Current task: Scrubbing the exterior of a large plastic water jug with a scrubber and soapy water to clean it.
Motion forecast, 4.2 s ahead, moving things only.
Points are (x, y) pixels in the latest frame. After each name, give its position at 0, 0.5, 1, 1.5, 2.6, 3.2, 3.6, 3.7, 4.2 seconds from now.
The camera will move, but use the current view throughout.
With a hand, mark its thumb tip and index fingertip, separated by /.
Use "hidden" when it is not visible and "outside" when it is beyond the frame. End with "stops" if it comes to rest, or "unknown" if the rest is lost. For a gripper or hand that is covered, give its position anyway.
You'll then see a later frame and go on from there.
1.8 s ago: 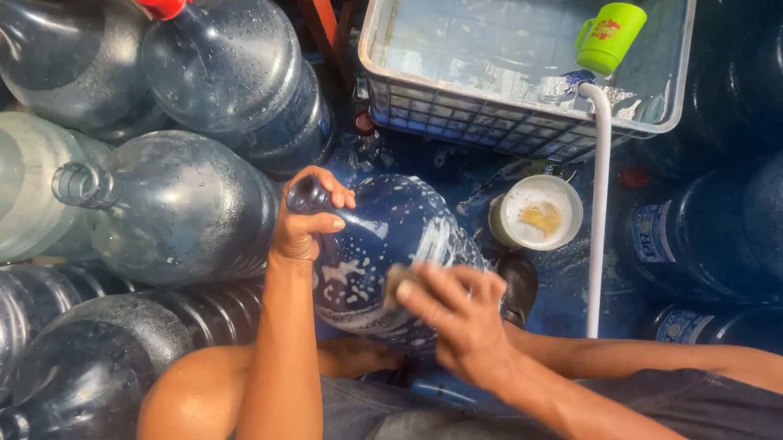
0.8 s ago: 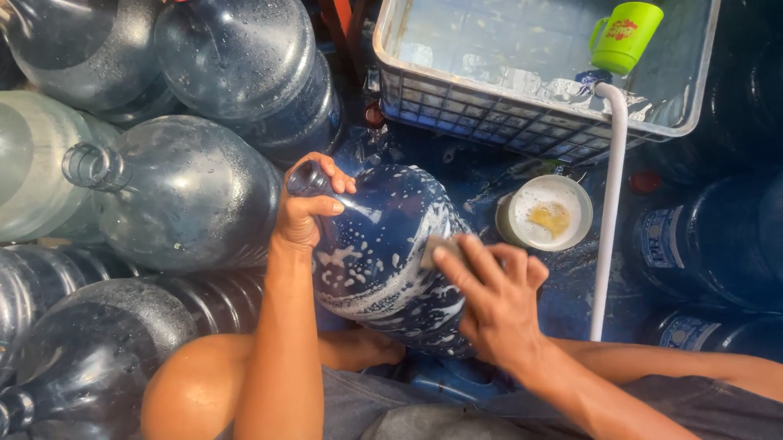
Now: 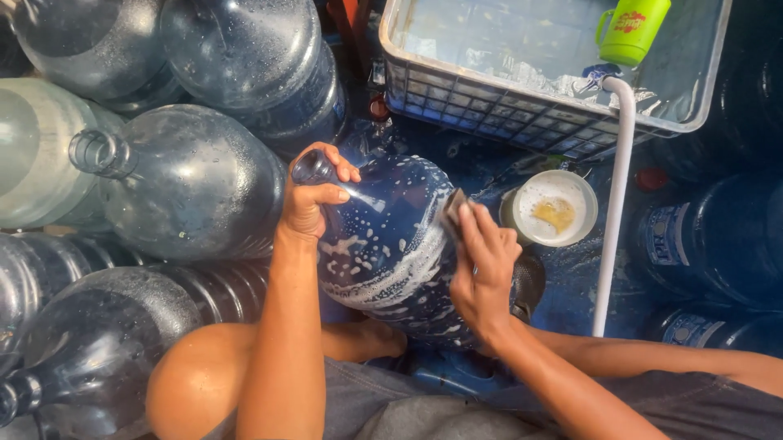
soapy blue plastic water jug: (398, 244) (398, 239) (395, 237) (411, 227) (407, 217) (403, 223) (413, 228) stops
small grey scrubbing pad: (454, 210) (392, 279) (438, 243) (546, 211) (416, 236) (458, 198) (469, 179) (447, 215) (457, 223)
left hand: (348, 198)/(334, 163) (332, 193)/(322, 159) (331, 195)/(312, 162) (368, 189)/(349, 134) (339, 149)/(307, 132) (359, 159)/(337, 134) (358, 165)/(346, 137) (356, 165)/(343, 136) (371, 187)/(353, 151)
right hand: (461, 251)/(448, 214) (415, 290)/(399, 278) (461, 257)/(436, 238) (546, 224)/(545, 204) (436, 265)/(408, 248) (482, 243)/(447, 206) (485, 229)/(456, 188) (471, 263)/(438, 223) (482, 265)/(457, 217)

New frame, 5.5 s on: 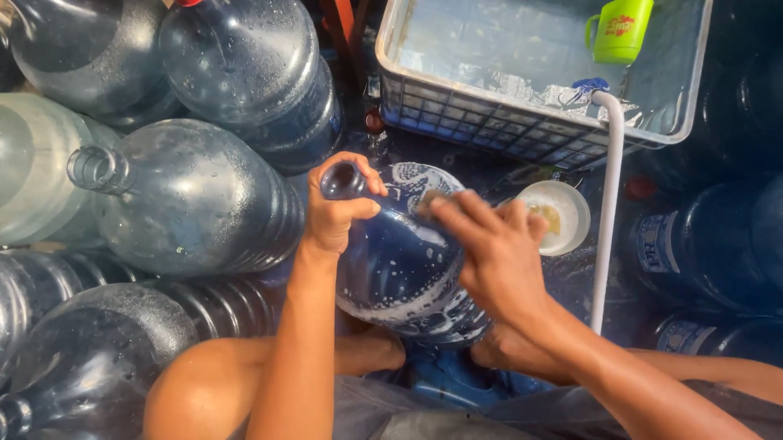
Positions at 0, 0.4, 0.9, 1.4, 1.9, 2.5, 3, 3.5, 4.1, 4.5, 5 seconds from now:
soapy blue plastic water jug: (406, 251) (392, 243) (394, 247) (399, 259) (407, 235) (407, 223) (399, 227) (405, 225) (398, 231) (391, 235) (395, 242)
small grey scrubbing pad: (429, 204) (451, 211) (415, 223) (449, 200) (539, 200) (451, 208) (457, 226) (446, 215) (451, 236) (437, 236) (446, 217)
left hand: (381, 210)/(368, 179) (339, 202)/(319, 170) (329, 208)/(312, 174) (333, 221)/(320, 184) (311, 193)/(282, 171) (305, 187)/(275, 173) (296, 190)/(271, 177) (312, 184)/(289, 168) (309, 192)/(297, 166) (307, 200)/(290, 173) (314, 203)/(298, 175)
right hand: (475, 241)/(435, 196) (465, 245)/(449, 213) (448, 249)/(417, 225) (465, 227)/(446, 194) (534, 225)/(541, 192) (448, 243)/(453, 204) (441, 252)/(453, 221) (441, 244)/(450, 210) (442, 263)/(462, 225) (433, 251)/(444, 227) (445, 230)/(452, 210)

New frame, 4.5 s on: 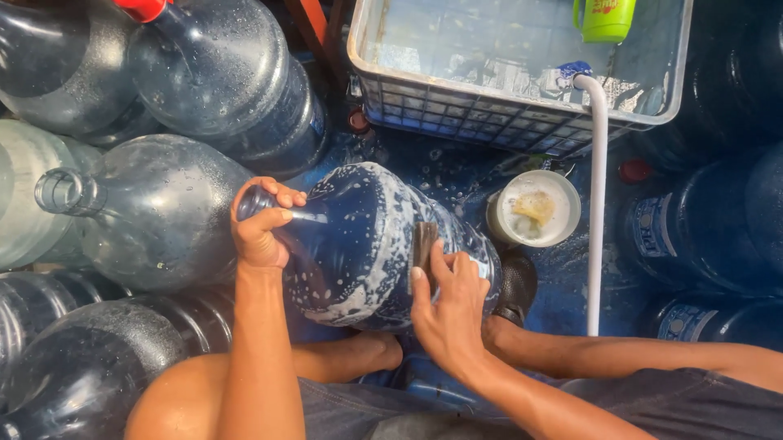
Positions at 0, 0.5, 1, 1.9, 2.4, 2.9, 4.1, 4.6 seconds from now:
soapy blue plastic water jug: (379, 248) (383, 255) (389, 249) (399, 248) (400, 252) (404, 262) (404, 243) (384, 243)
small grey scrubbing pad: (425, 247) (432, 228) (426, 225) (410, 240) (446, 209) (447, 225) (407, 270) (521, 198)
left hand: (293, 219)/(275, 193) (300, 221)/(283, 195) (271, 213)/(252, 210) (280, 216)/(262, 219) (313, 240)/(291, 208) (325, 218)/(295, 200) (314, 203)/(287, 189) (297, 227)/(265, 198)
right hand: (421, 262)/(432, 238) (431, 241)/(439, 220) (415, 259)/(420, 227) (391, 264)/(407, 247) (443, 228)/(453, 201) (442, 239)/(451, 226) (442, 288)/(415, 266) (527, 221)/(525, 201)

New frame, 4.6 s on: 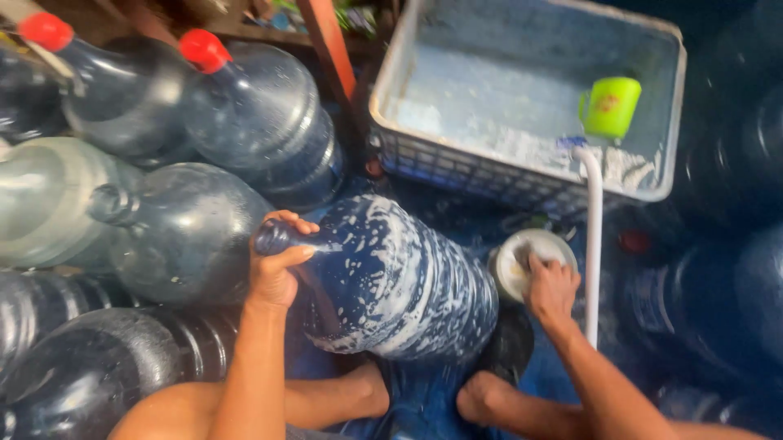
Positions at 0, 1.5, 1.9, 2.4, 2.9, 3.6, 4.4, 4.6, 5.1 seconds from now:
soapy blue plastic water jug: (391, 279) (369, 266) (369, 267) (389, 267) (399, 261) (400, 250) (397, 263) (399, 253) (389, 267)
small grey scrubbing pad: (525, 255) (427, 244) (428, 246) (449, 254) (525, 269) (420, 276) (422, 277) (427, 264) (449, 246)
left hand: (315, 251)/(289, 220) (297, 195)/(281, 189) (298, 196)/(282, 190) (299, 205)/(261, 206) (314, 198)/(282, 199) (304, 194)/(284, 189) (307, 202)/(285, 194) (310, 201)/(295, 193) (323, 201)/(287, 191)
right hand: (529, 278)/(529, 259) (438, 274)/(428, 241) (437, 273)/(429, 240) (471, 281)/(452, 250) (526, 276)/(530, 269) (401, 296)/(424, 265) (404, 302)/(425, 269) (417, 283)/(436, 250) (449, 275)/(452, 241)

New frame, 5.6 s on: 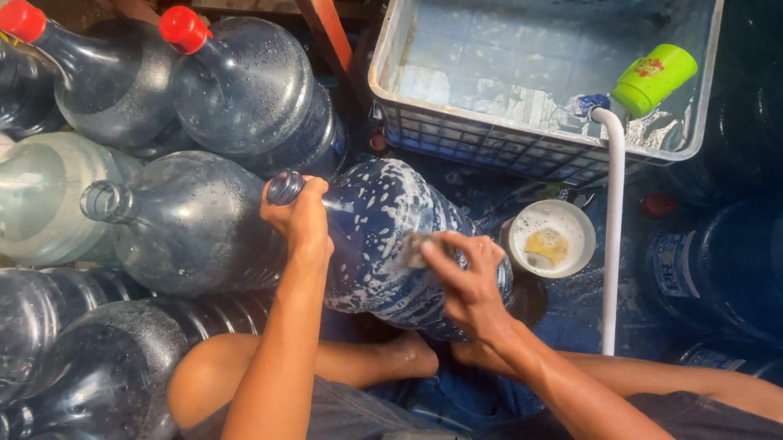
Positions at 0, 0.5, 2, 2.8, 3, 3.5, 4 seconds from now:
soapy blue plastic water jug: (401, 244) (397, 249) (395, 234) (393, 235) (396, 236) (405, 225) (406, 225)
small grey scrubbing pad: (418, 251) (419, 213) (379, 305) (537, 221) (539, 233) (434, 252) (440, 224)
left hand: (323, 185)/(286, 177) (328, 186)/(296, 174) (301, 184)/(256, 195) (305, 226)/(272, 208) (301, 207)/(267, 196) (300, 181)/(270, 185) (309, 178)/(279, 177)
right hand: (445, 253)/(423, 234) (446, 243)/(417, 218) (414, 307)/(379, 306) (543, 246)/(538, 218) (541, 246)/(541, 230) (416, 276)/(438, 242) (425, 240)/(439, 208)

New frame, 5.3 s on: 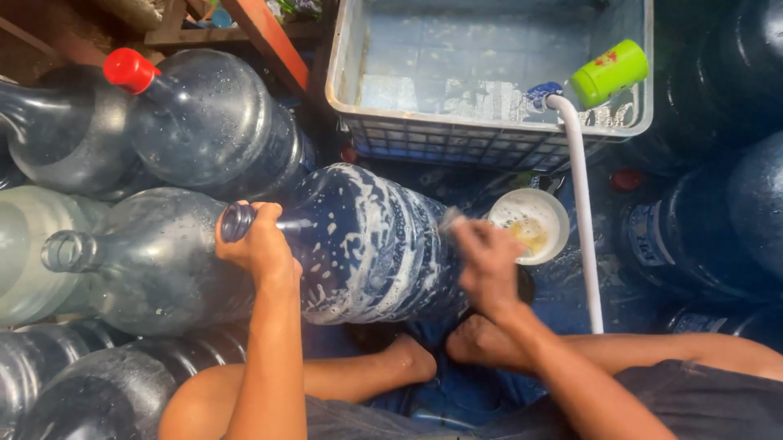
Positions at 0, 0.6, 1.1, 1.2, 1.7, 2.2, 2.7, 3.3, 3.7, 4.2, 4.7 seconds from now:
soapy blue plastic water jug: (371, 244) (375, 260) (370, 252) (371, 253) (370, 255) (371, 257) (367, 259) (378, 258) (377, 244) (367, 245) (370, 246)
small grey scrubbing pad: (451, 224) (469, 208) (414, 232) (413, 220) (407, 226) (398, 274) (407, 240) (527, 226) (507, 208) (400, 240) (411, 214)
left hand: (279, 210)/(247, 207) (295, 213)/(266, 203) (290, 207)/(259, 201) (290, 207)/(259, 202) (285, 210)/(254, 203) (295, 206)/(254, 202) (295, 205)/(258, 201) (294, 213)/(277, 211) (296, 215)/(257, 208) (273, 215)/(245, 210) (283, 209)/(255, 204)
right hand: (467, 248)/(455, 231) (469, 224)/(477, 197) (404, 254)/(413, 236) (406, 244)/(415, 226) (402, 251)/(408, 227) (410, 288)/(401, 264) (419, 263)/(401, 243) (531, 252)/(529, 225) (506, 231)/(512, 199) (392, 254)/(400, 229) (416, 241)/(413, 212)

